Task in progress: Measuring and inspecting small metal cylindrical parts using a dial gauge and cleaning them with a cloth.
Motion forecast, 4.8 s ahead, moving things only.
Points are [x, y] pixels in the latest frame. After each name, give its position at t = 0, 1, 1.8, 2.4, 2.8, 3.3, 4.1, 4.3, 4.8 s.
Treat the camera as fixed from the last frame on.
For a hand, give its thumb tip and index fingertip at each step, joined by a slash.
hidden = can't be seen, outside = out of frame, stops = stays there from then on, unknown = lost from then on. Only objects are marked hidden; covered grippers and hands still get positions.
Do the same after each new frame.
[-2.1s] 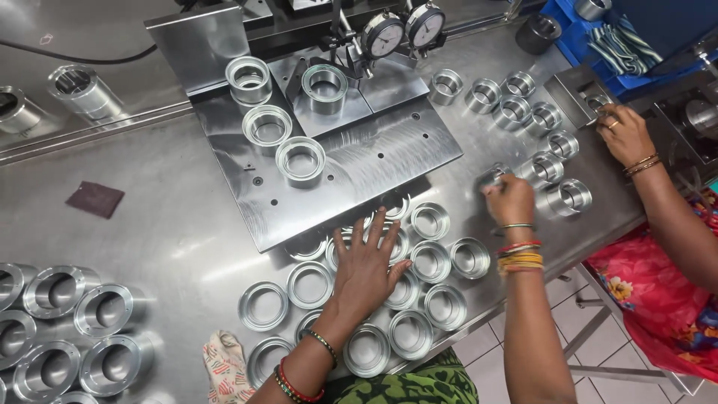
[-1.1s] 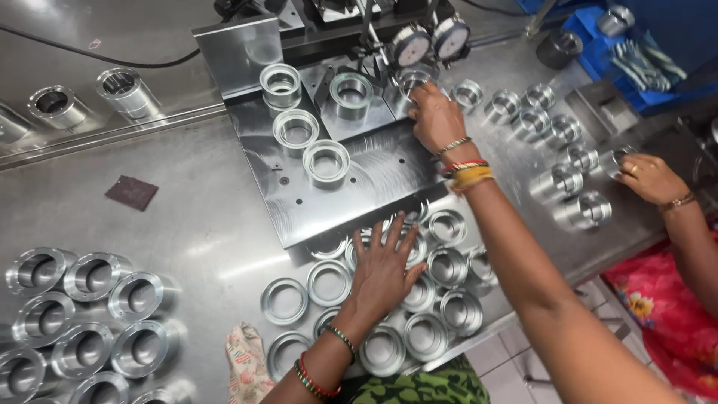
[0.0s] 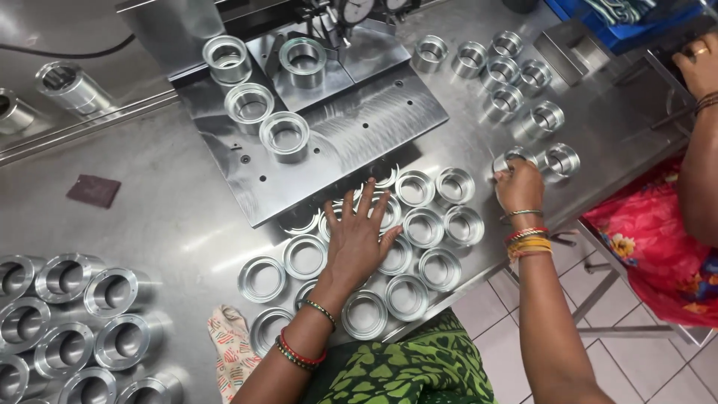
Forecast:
small steel ring: [513, 164] [362, 35] [417, 155] [399, 143] stops
small steel ring: [559, 162] [559, 162] [559, 162] [521, 163] [371, 57] [359, 28] [486, 180] [463, 185] [451, 188]
cream cloth with red pattern: [232, 350] [232, 350] [232, 350] [232, 350] [232, 350] [232, 350] [232, 350] [232, 350] [223, 327]
left hand: [401, 228]/[385, 192] [399, 225]/[382, 190] [396, 225]/[380, 189] [395, 224]/[380, 188] [393, 225]/[377, 189] [390, 218]/[375, 186] [392, 210]/[380, 185] [354, 230]/[356, 209] [250, 326]/[203, 320]
right hand: [500, 171]/[506, 165] [366, 60]/[364, 52] [445, 150]/[441, 144] [513, 166]/[519, 168] [387, 77]/[384, 67] [356, 52]/[360, 45] [473, 188]/[478, 188] [459, 188]/[458, 182] [377, 261]/[364, 241]

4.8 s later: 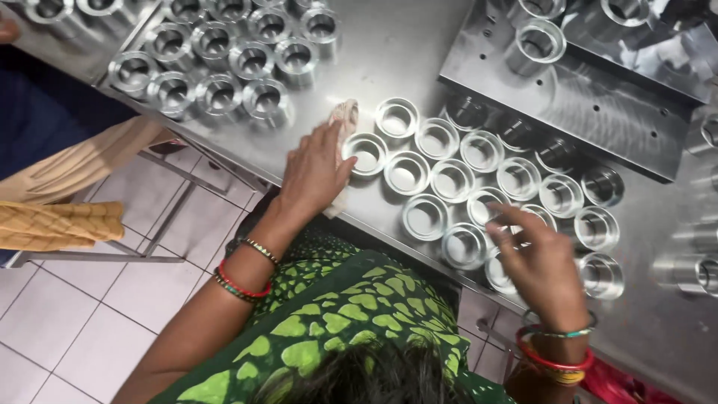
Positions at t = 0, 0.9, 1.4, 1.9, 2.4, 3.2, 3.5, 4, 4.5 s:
cream cloth with red pattern: [339, 140] [391, 197] [383, 194] [393, 179] [405, 170] [454, 176] [416, 180] [435, 203] [448, 246]
left hand: [354, 160]/[336, 121] [381, 173]/[389, 156] [359, 139]/[360, 134] [374, 155]/[349, 159] [369, 147]/[376, 159] [381, 145]/[398, 140] [408, 140]/[424, 147] [426, 169]/[433, 173] [349, 171]/[365, 160]
right hand: [490, 228]/[497, 204] [399, 204]/[406, 191] [416, 186]/[410, 189] [424, 163]/[422, 167] [373, 192]/[404, 147] [505, 175]/[526, 154] [366, 207]/[422, 127] [416, 219]/[423, 201] [427, 235]/[442, 206]

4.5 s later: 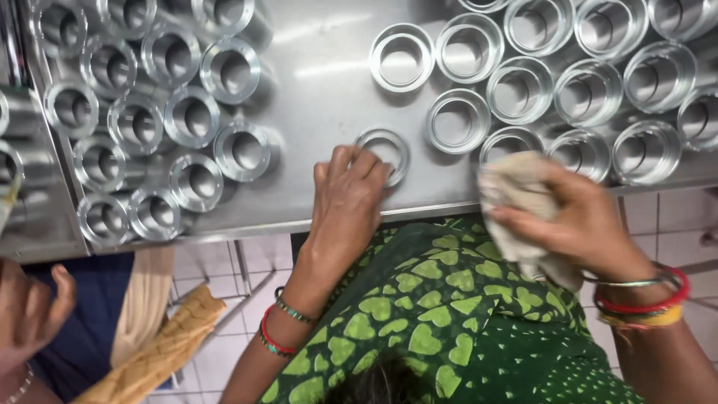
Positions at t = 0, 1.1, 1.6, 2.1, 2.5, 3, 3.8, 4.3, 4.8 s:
cream cloth with red pattern: [525, 211] [463, 197] [474, 194] [483, 181] [485, 175] [480, 180] [497, 198] [434, 183] [446, 166]
small steel ring: [381, 157] [464, 191] [461, 179] [420, 162] [418, 148] [399, 180] [311, 89] stops
small steel ring: [402, 57] [402, 57] [402, 57] [402, 57] [402, 57] [402, 57] [407, 101] [428, 209] [433, 201]
left hand: [380, 190]/[390, 170] [458, 241]/[454, 212] [458, 234]/[445, 193] [411, 179]/[414, 112] [409, 156]/[418, 101] [375, 134]/[426, 129] [397, 147]/[414, 112] [430, 237]/[415, 219] [441, 241]/[438, 216]
right hand: [502, 217]/[501, 176] [467, 199]/[438, 153] [467, 178]/[452, 143] [454, 188]/[465, 139] [451, 171]/[470, 127] [443, 192]/[414, 184] [479, 199]/[487, 131] [412, 208]/[426, 169] [452, 195]/[431, 150]

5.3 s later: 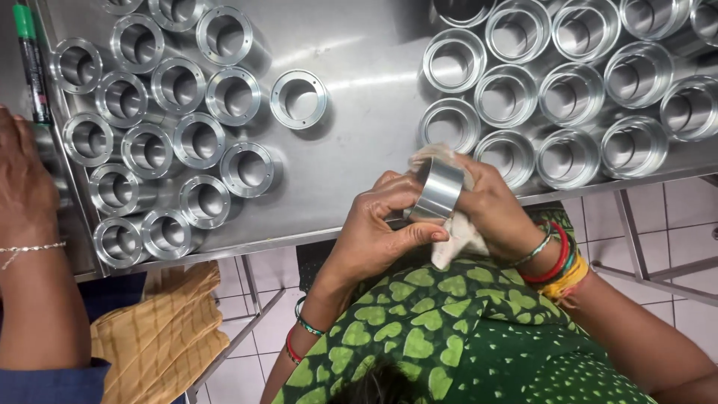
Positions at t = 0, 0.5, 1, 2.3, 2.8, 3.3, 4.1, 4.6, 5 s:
cream cloth with red pattern: [454, 213] [477, 185] [458, 220] [458, 205] [522, 121] outside [536, 180] [443, 226] [432, 222]
small steel ring: [438, 190] [427, 174] [446, 183] [442, 189] [483, 134] outside hidden hidden hidden
small steel ring: [450, 127] [450, 127] [450, 127] [450, 127] [450, 127] [450, 127] [402, 170] [434, 201] [427, 199]
left hand: [446, 239]/[440, 219] [421, 207]/[412, 172] [441, 220]/[435, 185] [425, 222]/[437, 197] [439, 217]/[420, 174] [381, 209]/[376, 187] [414, 201]/[407, 179] [425, 246]/[423, 220] [431, 245]/[419, 229]
right hand: [435, 190]/[417, 163] [452, 194]/[455, 139] [441, 186]/[424, 155] [445, 183]/[441, 144] [518, 135]/[524, 74] outside [508, 182]/[520, 139] [418, 197]/[398, 173] [419, 198]/[406, 157]

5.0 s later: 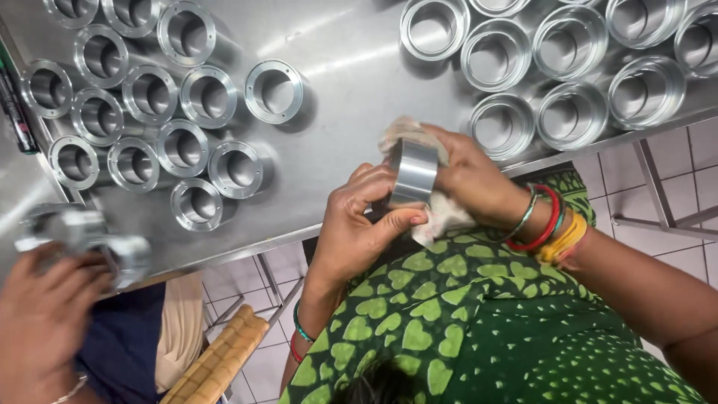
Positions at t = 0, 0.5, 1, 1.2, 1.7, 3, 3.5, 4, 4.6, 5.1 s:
cream cloth with red pattern: [432, 196] [437, 207] [442, 205] [438, 160] [447, 163] [425, 165] [434, 151] [455, 191] stops
small steel ring: [413, 174] [419, 180] [420, 178] [410, 166] [384, 149] [286, 156] stops
small steel ring: [501, 126] [501, 126] [501, 126] [501, 126] [501, 126] [409, 178] [421, 183] [432, 165] stops
left hand: [428, 221]/[415, 205] [429, 232]/[425, 208] [429, 230]/[426, 208] [423, 220]/[407, 179] [391, 163]/[373, 102] [421, 181]/[418, 167] [443, 212]/[438, 194] [444, 211]/[439, 188] [441, 218]/[438, 194] [441, 218]/[437, 192]
right hand: [416, 174]/[399, 134] [415, 184]/[389, 154] [422, 177]/[397, 152] [432, 160]/[415, 116] [418, 184]/[419, 125] [432, 179]/[416, 160] [453, 177]/[431, 130] [437, 161]/[419, 132] [433, 166]/[409, 140] [431, 163]/[409, 139]

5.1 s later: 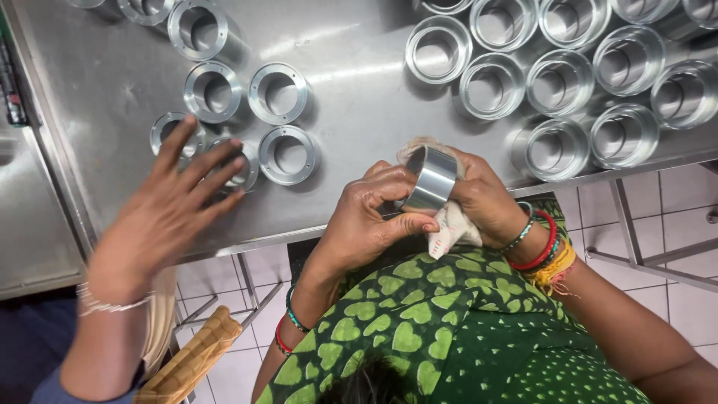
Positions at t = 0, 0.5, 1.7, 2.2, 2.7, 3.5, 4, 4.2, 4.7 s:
cream cloth with red pattern: [447, 211] [463, 152] [523, 165] [490, 144] [433, 154] [515, 165] [495, 154] [490, 156] [453, 177]
small steel ring: [430, 180] [430, 165] [337, 153] [337, 153] [337, 153] hidden hidden hidden hidden
small steel ring: [439, 49] [439, 49] [439, 49] [435, 152] [436, 184] [443, 153] [425, 131] [420, 149] [407, 160]
left hand: [436, 230]/[434, 206] [441, 208]/[420, 173] [377, 151]/[397, 104] [439, 175]/[424, 153] [435, 206]/[436, 193] [419, 165]/[420, 116] [431, 147]/[425, 101] [419, 149]/[429, 109] [427, 143]/[433, 118]
right hand: [428, 177]/[408, 152] [454, 167]/[449, 124] [506, 156]/[515, 112] [484, 173]/[485, 130] [449, 184]/[428, 134] [485, 176]/[503, 114] [456, 164]/[478, 106] [456, 166]/[466, 119] [433, 191]/[445, 161]

